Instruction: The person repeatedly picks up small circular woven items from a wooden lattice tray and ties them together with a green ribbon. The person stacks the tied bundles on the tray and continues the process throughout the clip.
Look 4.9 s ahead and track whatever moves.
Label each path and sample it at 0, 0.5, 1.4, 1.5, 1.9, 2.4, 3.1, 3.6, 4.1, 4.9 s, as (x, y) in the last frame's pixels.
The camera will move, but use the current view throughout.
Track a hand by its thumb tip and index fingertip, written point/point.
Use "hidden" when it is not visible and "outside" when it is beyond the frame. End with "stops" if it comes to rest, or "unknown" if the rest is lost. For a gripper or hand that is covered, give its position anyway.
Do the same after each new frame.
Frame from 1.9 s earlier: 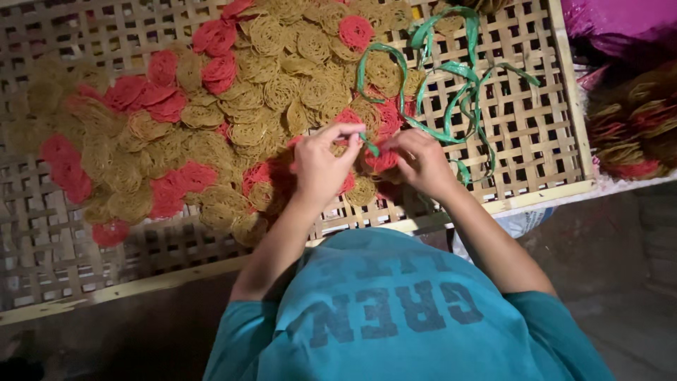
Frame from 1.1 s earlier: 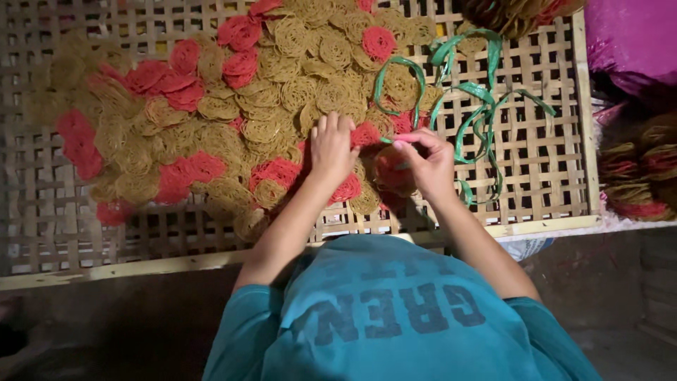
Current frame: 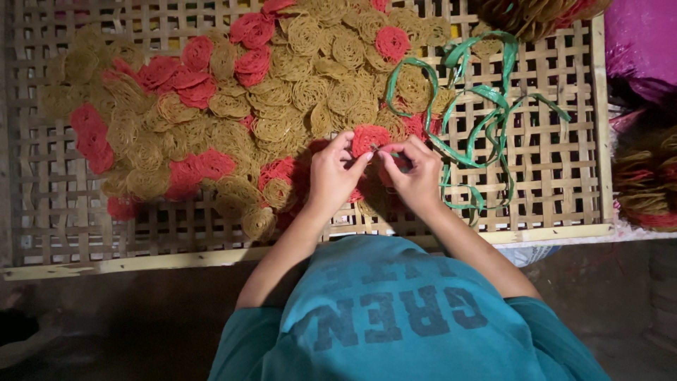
green ribbon strung with woven discs: (387, 175) (389, 173) (387, 178) (382, 182) (383, 184) (380, 184) (394, 174) (401, 175) (399, 176) (391, 171)
red woven disc: hidden hidden (330, 156) (345, 157) (358, 155) (363, 148) (387, 154) (392, 170) hidden hidden
left hand: (370, 155)/(354, 135) (376, 155)/(360, 136) (335, 170)/(340, 158) (333, 159)/(338, 149) (347, 162)/(349, 151) (357, 162)/(354, 150) (374, 153)/(377, 144) (388, 151)/(393, 144) (388, 156)/(390, 136) (355, 156)/(366, 158)
right hand: (384, 153)/(386, 149) (386, 150)/(387, 148) (387, 161)/(389, 161) (380, 164)/(382, 164) (376, 164)/(379, 161) (376, 157)/(377, 157) (386, 157)/(395, 143) (413, 168)/(406, 151) (397, 162)/(394, 155) (420, 187)/(423, 181)

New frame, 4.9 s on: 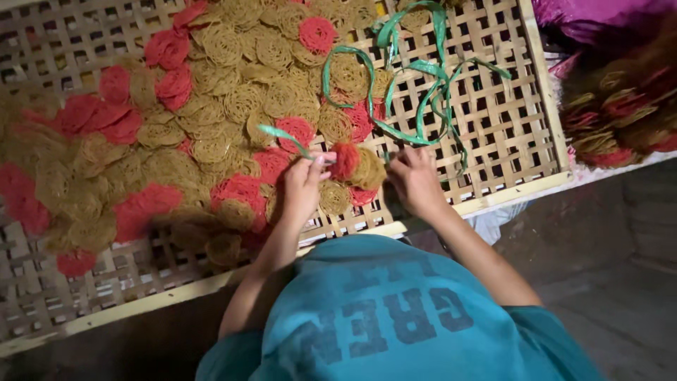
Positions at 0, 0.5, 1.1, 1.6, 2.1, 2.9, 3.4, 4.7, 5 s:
green ribbon strung with woven discs: (358, 166) (357, 155) (367, 161) (374, 157) (378, 159) (385, 168) (366, 181) (346, 188) (332, 192)
tan woven disc: hidden hidden hidden hidden hidden (249, 137) (316, 142) (332, 172) hidden
left hand: (319, 158)/(331, 158) (292, 167)/(308, 170) (298, 170)/(315, 176) (309, 171)/(329, 179) (349, 159)/(362, 165) (293, 141)/(257, 125) (308, 150)/(309, 147) (328, 165)/(330, 163) (321, 173)/(325, 178)
right hand: (389, 176)/(392, 170) (419, 147)/(414, 150) (410, 162)/(421, 160) (393, 173)/(418, 153) (409, 143)/(412, 150) (390, 131)/(383, 134) (350, 153)/(352, 144) (335, 174)/(334, 155) (331, 179)/(329, 170)

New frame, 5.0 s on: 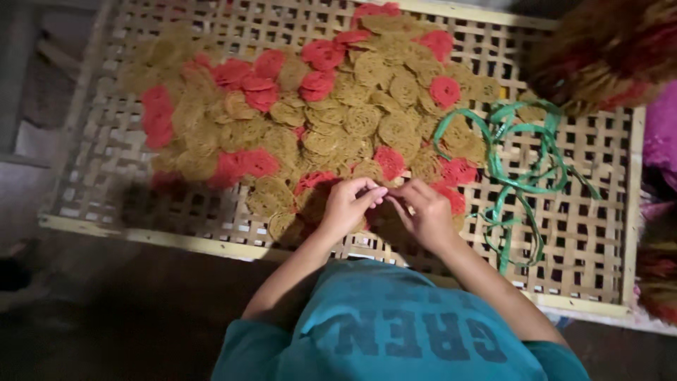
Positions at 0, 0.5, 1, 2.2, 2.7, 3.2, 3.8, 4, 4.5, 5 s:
green ribbon strung with woven discs: (385, 212) (401, 206) (405, 208) (400, 213) (404, 211) (404, 213) (410, 213) (412, 197) (409, 209) (408, 215)
tan woven disc: hidden (275, 105) (376, 168) (386, 174) (387, 178) (391, 179) (406, 184) (398, 180) hidden hidden
tan woven disc: hidden hidden hidden hidden hidden hidden hidden hidden (349, 166) (389, 183)
left hand: (381, 191)/(381, 197) (285, 118)/(293, 104) (365, 168)/(366, 159) (382, 182)/(383, 169) (387, 185)/(389, 172) (389, 189)/(390, 174) (391, 191)/(398, 178) (362, 165)/(370, 155) (355, 168)/(354, 161) (375, 181)/(378, 174)
right hand: (392, 199)/(394, 190) (407, 187)/(407, 183) (400, 183)/(401, 178) (401, 193)/(396, 173) (401, 183)/(402, 172) (399, 187)/(402, 175) (409, 186)/(416, 168) (423, 177)/(424, 173) (415, 189)/(415, 184) (403, 188)/(416, 184)

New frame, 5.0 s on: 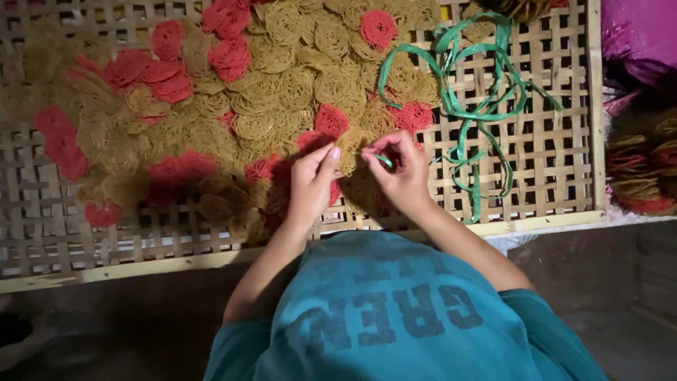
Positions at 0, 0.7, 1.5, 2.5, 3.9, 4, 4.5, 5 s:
green ribbon strung with woven discs: (377, 182) (374, 183) (378, 181) (404, 172) (390, 181) (390, 181) (385, 184) (384, 183)
tan woven disc: (352, 150) (359, 151) (358, 155) (404, 167) hidden hidden hidden hidden
tan woven disc: hidden hidden hidden hidden (363, 145) (364, 147) (368, 151) (369, 158)
left hand: (336, 152)/(340, 143) (348, 161)/(353, 145) (350, 160)/(353, 152) (374, 142)/(369, 136) (349, 153)/(351, 137) (351, 154)/(352, 138) (358, 160)/(361, 144) (365, 158)/(370, 148)
right hand: (367, 154)/(379, 148) (365, 157)/(380, 151) (369, 158)/(373, 148) (411, 153)/(405, 144) (391, 151)/(392, 145) (389, 152)/(390, 146) (380, 160)/(382, 152) (380, 160)/(388, 141)

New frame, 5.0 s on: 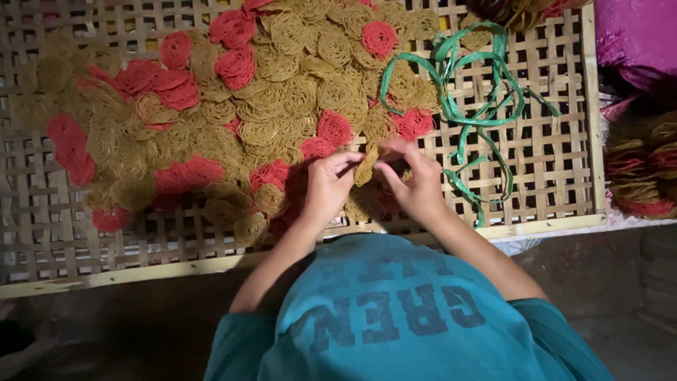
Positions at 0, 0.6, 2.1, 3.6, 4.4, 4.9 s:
green ribbon strung with woven discs: (381, 188) (387, 175) (366, 193) (368, 170) (374, 171) (370, 183)
tan woven disc: hidden hidden (343, 151) (366, 166) hidden hidden
tan woven disc: hidden hidden hidden hidden (294, 46) (340, 144)
left hand: (362, 164)/(367, 154) (365, 154)/(365, 152) (334, 156)/(334, 136) (350, 162)/(355, 158) (296, 59)/(293, 42) (325, 152)/(336, 136)
right hand: (377, 166)/(384, 147) (395, 163)/(395, 153) (360, 165)/(360, 157) (392, 163)/(386, 151) (384, 145)/(381, 135) (363, 156)/(364, 152)

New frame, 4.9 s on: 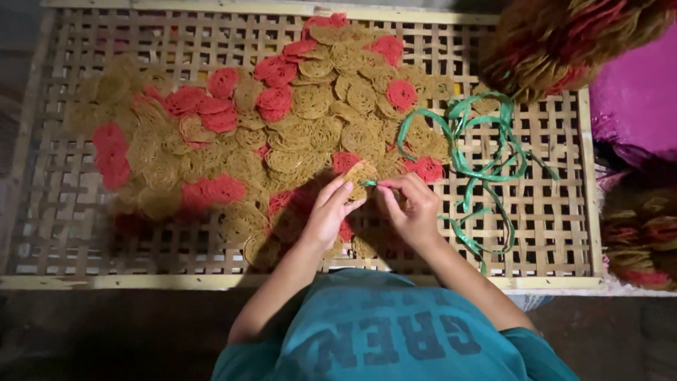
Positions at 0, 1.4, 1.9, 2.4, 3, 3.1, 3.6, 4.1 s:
green ribbon strung with woven discs: (387, 212) (382, 219) (385, 222) (390, 218) (390, 214) (390, 215) (380, 202) (371, 203)
tan woven disc: (360, 179) (369, 183) (384, 202) (389, 200) (385, 205) (384, 205) (375, 197) hidden
left hand: (346, 185)/(356, 172) (366, 195)/(373, 178) (369, 209)/(377, 190) (377, 207)/(376, 201) (378, 202)/(375, 195) (378, 202)/(374, 198) (354, 179)/(352, 177) (362, 192)/(362, 189)
right hand: (383, 188)/(384, 184) (376, 195)/(377, 185) (392, 198)/(396, 190) (390, 207)/(391, 199) (393, 201)/(394, 194) (392, 202)/(392, 195) (397, 198)/(384, 183) (367, 178)/(358, 168)

